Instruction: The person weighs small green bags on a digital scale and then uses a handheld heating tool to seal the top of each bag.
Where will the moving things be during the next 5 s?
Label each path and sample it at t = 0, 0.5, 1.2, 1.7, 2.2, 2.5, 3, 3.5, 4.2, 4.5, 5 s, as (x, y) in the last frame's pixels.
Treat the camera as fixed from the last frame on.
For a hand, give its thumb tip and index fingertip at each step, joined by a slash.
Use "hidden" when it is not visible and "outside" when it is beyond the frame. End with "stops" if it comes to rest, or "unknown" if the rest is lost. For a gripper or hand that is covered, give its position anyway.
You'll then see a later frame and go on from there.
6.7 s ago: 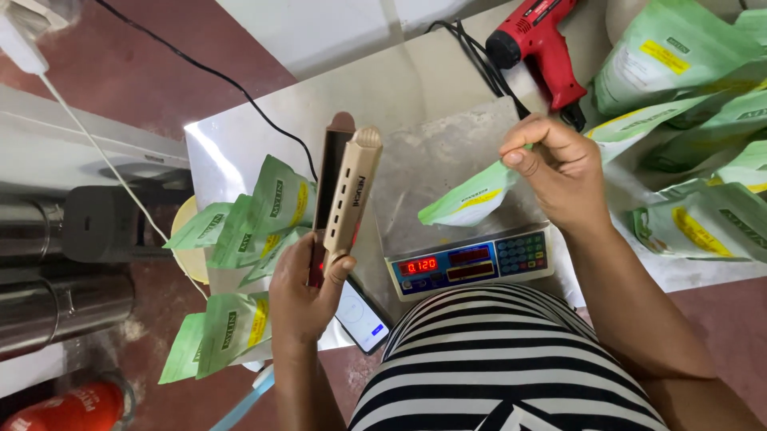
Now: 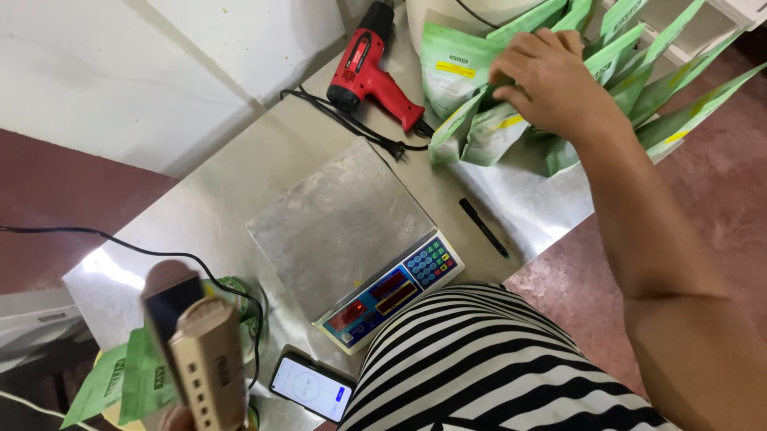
beige hair straightener: hidden hidden (279, 307) (235, 286) (270, 286) (239, 281) (254, 280) (268, 291) (276, 305) (268, 304) (219, 313)
green pouch with yellow label: (455, 129) (467, 115) hidden hidden hidden hidden (474, 127) stops
green pouch with yellow label: hidden hidden (230, 361) (230, 361) outside outside (360, 220) (360, 223) (332, 267) (333, 262) (425, 346)
right hand: (498, 92)/(498, 85) (507, 74)/(496, 82) (446, 94)/(458, 99) outside (172, 421)/outside outside/(119, 430) (354, 204)/(387, 208) (362, 191)/(321, 164) (320, 250)/(325, 245) (323, 241)/(318, 236) (430, 386)/(442, 390)

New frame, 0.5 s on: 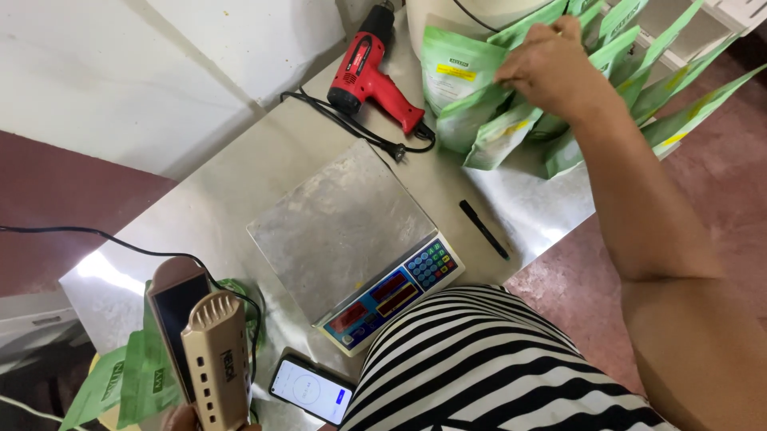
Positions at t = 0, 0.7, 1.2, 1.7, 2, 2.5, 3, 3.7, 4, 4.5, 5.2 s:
beige hair straightener: hidden (284, 308) (239, 287) (273, 288) (242, 283) (257, 281) (272, 292) (280, 307) (273, 305) (225, 315) (236, 320)
green pouch with yellow label: hidden (231, 363) (231, 363) outside outside (364, 221) (365, 224) (338, 267) (338, 263) (431, 346) (512, 341)
right hand: (508, 78)/(498, 86) (449, 97)/(461, 102) outside (174, 423)/outside outside/(131, 430) (359, 206)/(392, 209) (368, 193)/(326, 166) (325, 251)/(330, 246) (328, 242)/(323, 237) (436, 386)/(448, 391) (553, 351)/(520, 351)

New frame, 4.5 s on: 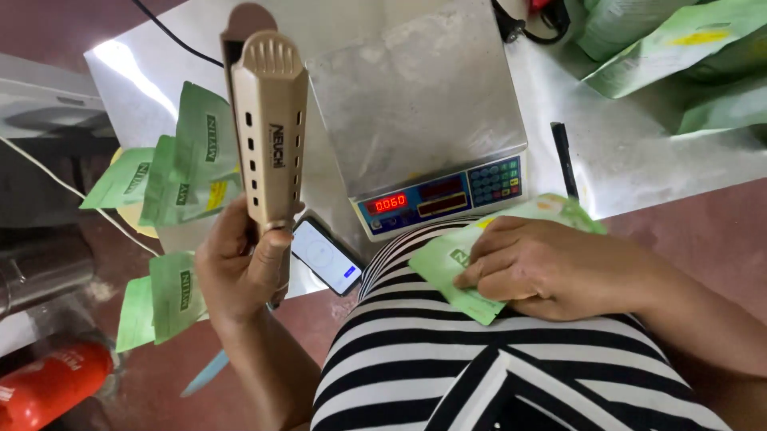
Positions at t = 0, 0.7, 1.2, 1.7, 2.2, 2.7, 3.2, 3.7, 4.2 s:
beige hair straightener: (271, 132) (282, 143) (268, 141) (308, 144) (362, 112) (362, 104) (364, 101) stops
green pouch with yellow label: (491, 251) (568, 277) (500, 124) (428, 121) (433, 115) stops
left hand: (281, 238)/(273, 192) (285, 247)/(281, 206) (271, 229)/(256, 187) (306, 222)/(274, 188) (325, 190)/(291, 159) (322, 175)/(279, 180) (323, 174)/(287, 179) (323, 178)/(293, 173) (320, 175)/(277, 191)
right hand: (486, 292)/(492, 301) (614, 303)/(570, 290) (542, 107)/(526, 88) (464, 76)/(453, 76) (522, 27)/outside (464, 26)/(453, 20) (459, 33)/(456, 32) (463, 34)/(455, 29) (459, 27)/(458, 46)

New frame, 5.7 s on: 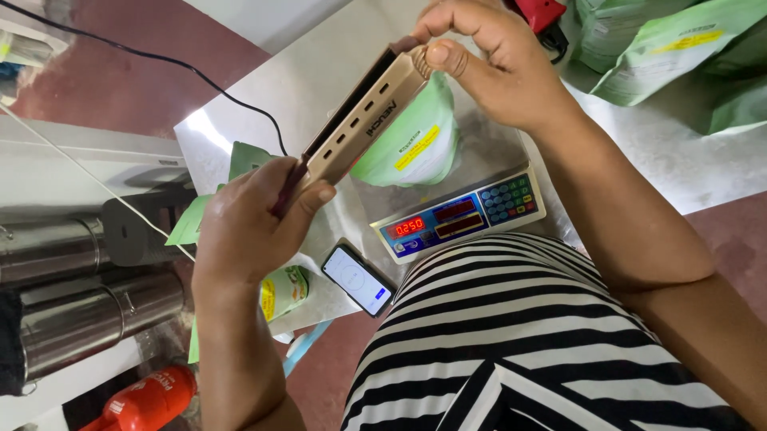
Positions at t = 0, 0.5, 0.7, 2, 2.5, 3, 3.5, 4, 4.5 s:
beige hair straightener: (362, 120) (381, 109) (382, 105) (388, 112) (386, 125) (381, 118) (309, 115) (364, 112) (374, 102)
left hand: (329, 188)/(295, 193) (349, 170)/(315, 186) (347, 167)/(303, 196) (354, 177)/(315, 194) (364, 183)/(325, 194) (354, 185)/(319, 198) (306, 197)/(284, 183) (341, 184)/(309, 190) (351, 171)/(310, 192)
right hand: (429, 49)/(414, 40) (447, 34)/(442, 42) (444, 32)/(441, 41) (455, 39)/(448, 59) (454, 47)/(441, 48) (443, 42)/(429, 49) (411, 89)/(406, 96) (459, 47)/(428, 43) (441, 20)/(413, 20)

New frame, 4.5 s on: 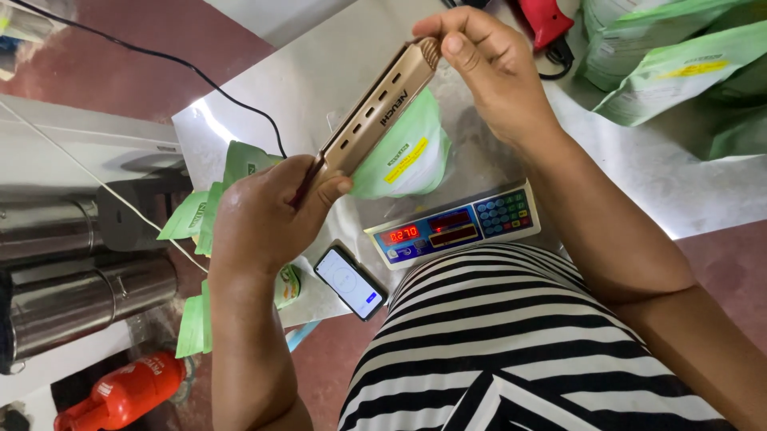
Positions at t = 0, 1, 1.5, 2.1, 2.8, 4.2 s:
beige hair straightener: (374, 113) (376, 126) (325, 106) (321, 151) (329, 157) (311, 155)
left hand: (347, 182)/(304, 200) (357, 190)/(316, 192) (311, 194)/(276, 212) (306, 232)/(265, 250) (311, 230)/(269, 249) (297, 234)/(255, 254)
right hand: (446, 36)/(418, 32) (439, 49)/(429, 48) (414, 99)/(401, 87) (445, 51)/(432, 64) (470, 16)/(468, 33) (440, 19)/(448, 34)

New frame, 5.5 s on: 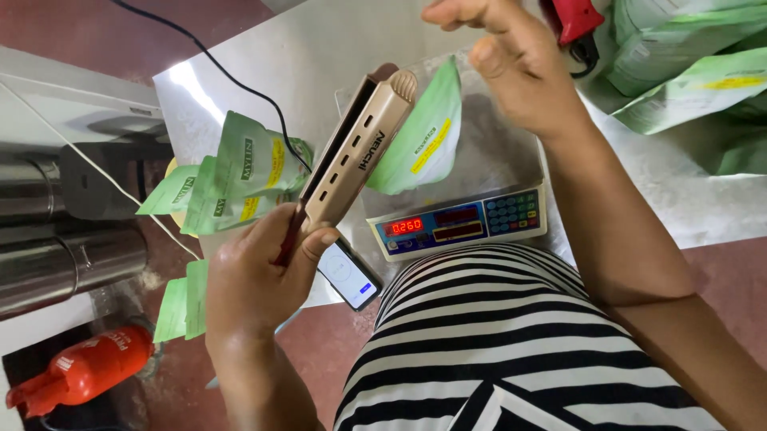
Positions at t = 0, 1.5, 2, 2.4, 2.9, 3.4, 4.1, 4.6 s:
beige hair straightener: (357, 153) (357, 144) (359, 143) (359, 150) (357, 161) (346, 141) (282, 171) (284, 166)
green pouch with yellow label: (424, 140) (424, 140) (424, 140) (424, 140) (424, 140) (424, 140) (403, 160) (398, 165)
left hand: (332, 232)/(285, 257) (337, 221)/(294, 248) (339, 219)/(293, 249) (344, 223)/(302, 242) (345, 230)/(311, 232) (336, 229)/(312, 220) (285, 240)/(287, 222) (284, 232)/(280, 213)
right hand: (479, 50)/(439, 16) (415, 59)/(404, 55) (412, 58)/(412, 64) (419, 58)/(417, 68) (407, 73)/(407, 75) (433, 61)/(410, 55) (367, 145)/(363, 120) (359, 159)/(363, 152)

